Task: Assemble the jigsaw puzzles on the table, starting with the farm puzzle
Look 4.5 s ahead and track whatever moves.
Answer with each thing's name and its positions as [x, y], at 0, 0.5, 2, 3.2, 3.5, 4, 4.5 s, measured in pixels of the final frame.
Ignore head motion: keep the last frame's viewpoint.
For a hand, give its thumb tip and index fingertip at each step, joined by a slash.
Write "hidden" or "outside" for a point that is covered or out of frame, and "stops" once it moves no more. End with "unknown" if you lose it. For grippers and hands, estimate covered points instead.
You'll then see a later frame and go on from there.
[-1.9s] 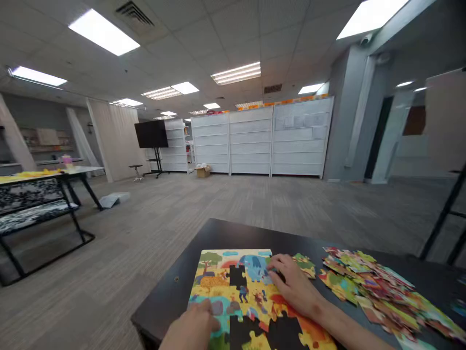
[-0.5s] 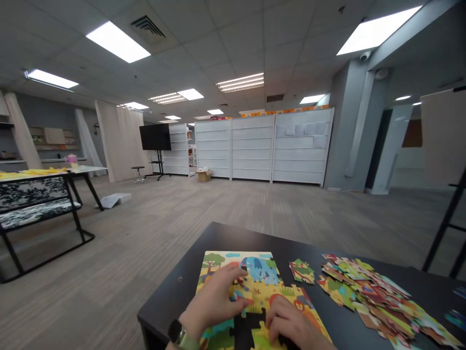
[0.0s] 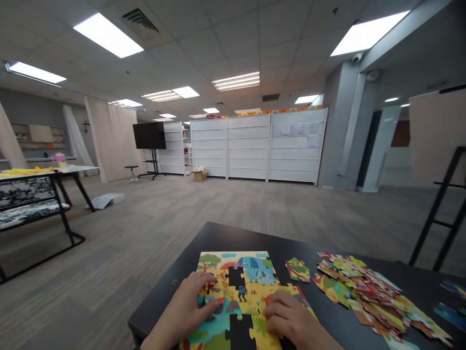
tree trunk puzzle piece: [298, 269] [298, 269] [298, 269] [300, 269] [305, 273] [291, 310] [292, 313]
left hand: [218, 302]/[218, 282] [222, 311]/[227, 284] [240, 299]/[239, 270] [249, 300]/[241, 277] [249, 303]/[241, 278] [241, 303]/[237, 279] [248, 317]/[238, 281]
right hand: [267, 337]/[271, 342] [277, 339]/[270, 331] [299, 270]/[291, 262] [301, 275]/[293, 257] [305, 282]/[295, 259] [286, 318]/[271, 292] [285, 325]/[269, 305]

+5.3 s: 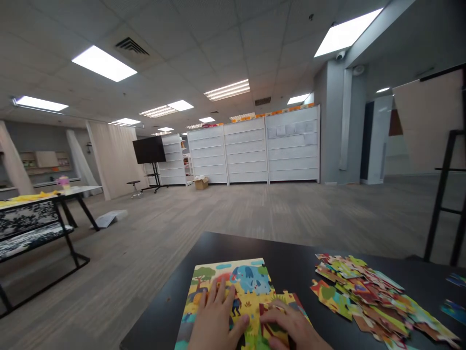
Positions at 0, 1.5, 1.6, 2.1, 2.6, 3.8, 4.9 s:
green treetop corner piece: [253, 335] [226, 291] [227, 292] [233, 296] [233, 300] [258, 288] [269, 266]
tree trunk puzzle piece: [272, 321] [294, 284] [292, 281] [279, 275] [274, 278] hidden [279, 283]
left hand: [244, 318]/[234, 286] [222, 289]/[219, 281] [223, 290]/[220, 282] [227, 293]/[226, 283] [227, 297]/[227, 287] [260, 296]/[254, 276] [258, 329]/[260, 311]
right hand: [272, 336]/[260, 324] [293, 274]/[293, 266] [291, 272]/[289, 266] [279, 268]/[279, 266] [279, 275]/[275, 262] [269, 313]/[271, 317] [274, 254]/[273, 247]

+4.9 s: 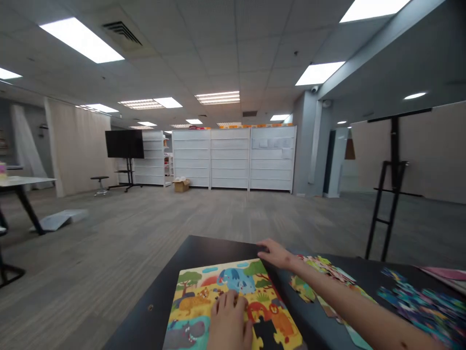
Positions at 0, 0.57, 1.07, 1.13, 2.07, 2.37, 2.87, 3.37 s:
orange and yellow puzzle piece: hidden [304, 289] [299, 288] [292, 275] [219, 311] [206, 309] [246, 315] [264, 312]
green foliage puzzle piece: hidden hidden hidden hidden [281, 298] [281, 298] [270, 303] [264, 283]
right hand: [260, 256]/[259, 250] [311, 308]/[299, 286] [300, 296]/[293, 277] [290, 287]/[288, 273] [279, 290]/[272, 282] [281, 296]/[272, 284] [274, 310]/[262, 283] [275, 311]/[266, 277]

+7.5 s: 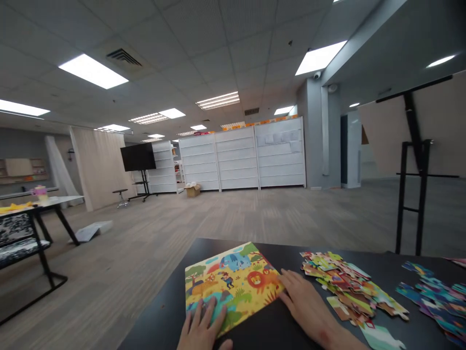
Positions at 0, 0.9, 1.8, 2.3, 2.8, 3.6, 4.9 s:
safari animal jigsaw puzzle: [229, 283] [211, 284] [202, 274] stops
pile of farm puzzle pieces: [348, 286] [348, 286] [348, 286] [348, 286] [348, 286] [345, 284] [302, 278]
green treetop corner piece: [248, 249] [214, 245] [201, 242] stops
pale blue sky puzzle piece: [381, 337] [381, 337] [381, 337] [381, 337] [385, 344] outside [331, 296]

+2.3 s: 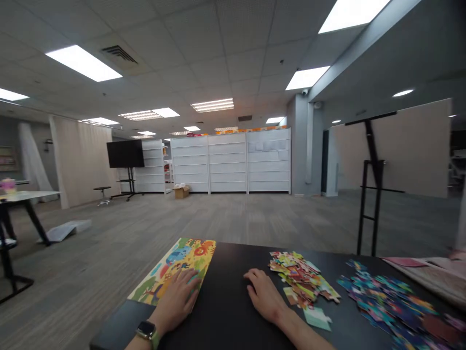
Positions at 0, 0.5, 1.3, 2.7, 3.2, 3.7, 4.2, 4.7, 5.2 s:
pile of farm puzzle pieces: [300, 277] [300, 277] [302, 280] [271, 275] [265, 292] [262, 298] [268, 294] [274, 282] [274, 279]
red barn puzzle piece: hidden hidden hidden hidden [264, 296] [262, 307] [262, 305] [264, 307] [270, 319]
lime green puzzle piece: hidden hidden hidden hidden hidden hidden hidden [251, 341] [241, 331]
pale blue sky puzzle piece: [317, 318] [318, 322] [320, 330] [286, 288] [285, 289] [284, 283] [284, 276] [283, 269] [283, 269]
left hand: [201, 292]/[207, 284] outside [313, 314]/[322, 299] [273, 259]/[274, 254] [264, 276]/[265, 268] [257, 339]/[257, 282] [257, 319]/[253, 289] [253, 341]/[260, 341] outside/[249, 317]
right hand: [252, 288]/[244, 280] outside/[307, 343] [334, 335]/[324, 335] [276, 296]/[271, 274] [277, 298]/[269, 273] [283, 342]/[263, 287] [286, 300]/[275, 279] [273, 326]/[267, 321] [274, 332]/[270, 322]

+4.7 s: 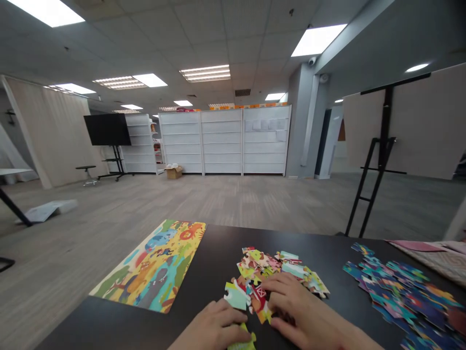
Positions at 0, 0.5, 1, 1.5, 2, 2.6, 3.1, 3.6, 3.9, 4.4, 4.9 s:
red barn puzzle piece: [261, 300] [267, 316] [271, 320] [238, 301] [200, 319] [209, 328] [207, 330] [220, 328] [220, 328] [220, 328] [226, 334]
lime green puzzle piece: [242, 340] [231, 331] [238, 334] [241, 324] [239, 326] [237, 330] [233, 328] [246, 333] [246, 333] [246, 333] [251, 333]
light blue piece with red tab: [237, 297] [237, 297] [237, 297] [237, 297] [237, 297] [237, 297] [237, 297] [235, 291] [236, 291] [199, 293] [201, 298]
left hand: [245, 346]/[254, 340] outside/[241, 315] outside/[244, 313] [233, 310]/[238, 274] [196, 327]/[207, 302] [212, 349]/[225, 317] outside/[228, 319] [221, 307]/[235, 283] [237, 306]/[241, 272] [198, 301]/[211, 279] [203, 314]/[208, 311]
right hand: [272, 327]/[264, 320] [273, 335]/[268, 321] [285, 344]/[258, 306] [256, 326]/[234, 306] outside/[245, 342] [255, 348]/[235, 344] [258, 345]/[239, 345] [270, 300]/[261, 305] [274, 287]/[263, 288] [260, 303]/[253, 298] unknown

